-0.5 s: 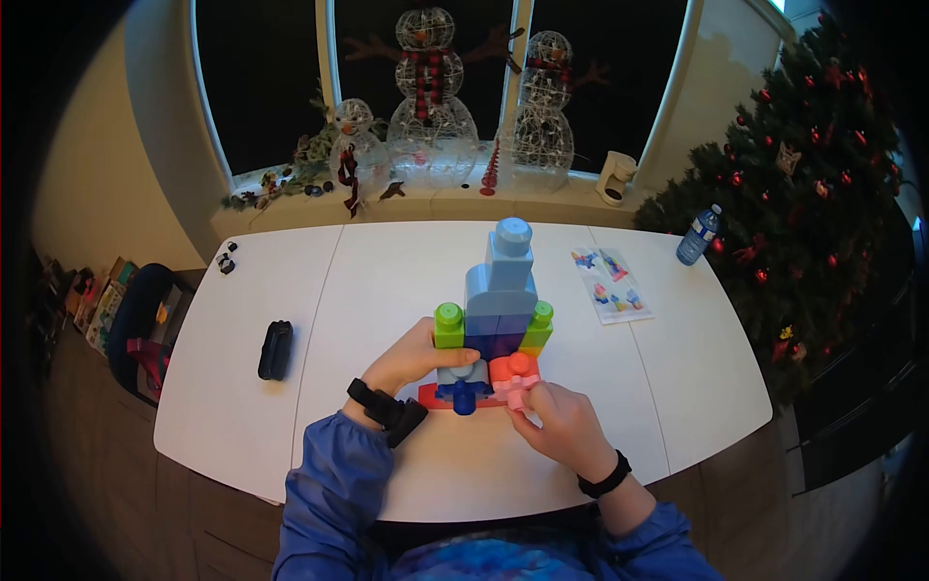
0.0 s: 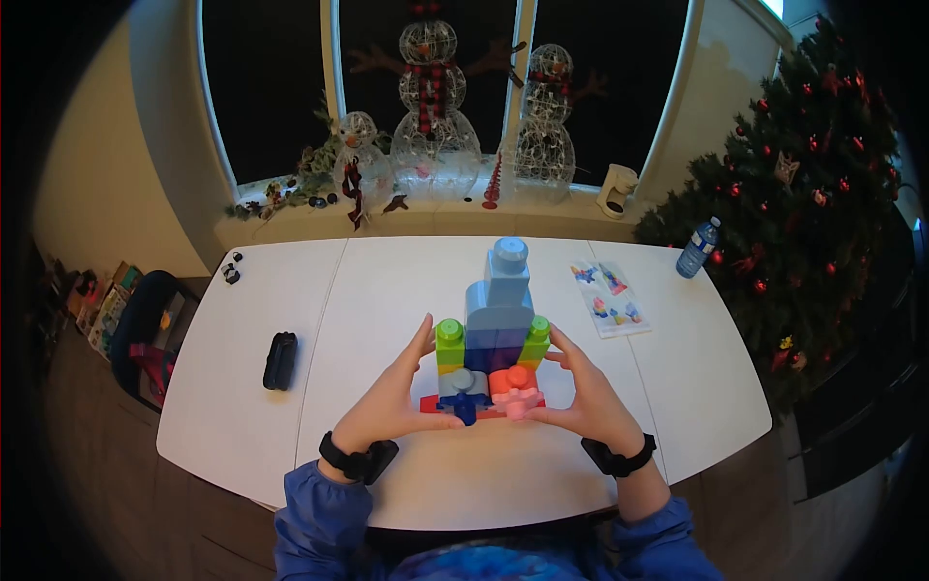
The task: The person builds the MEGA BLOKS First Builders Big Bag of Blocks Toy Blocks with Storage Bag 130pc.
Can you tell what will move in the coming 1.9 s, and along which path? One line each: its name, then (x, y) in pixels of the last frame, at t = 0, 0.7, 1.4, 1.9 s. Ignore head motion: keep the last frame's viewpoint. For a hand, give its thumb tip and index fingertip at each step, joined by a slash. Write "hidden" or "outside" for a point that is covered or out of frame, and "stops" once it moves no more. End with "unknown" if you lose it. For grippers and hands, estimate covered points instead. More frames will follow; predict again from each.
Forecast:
multicolored toy block tower with gears: (493, 349) (484, 327) stops
left hand: (461, 424)/(431, 316) (440, 381)/(420, 308) (144, 476)/(118, 451) (142, 473)/(118, 446)
right hand: (524, 413)/(550, 328) (534, 375)/(565, 299) (826, 431)/(837, 408) (816, 424)/(829, 400)

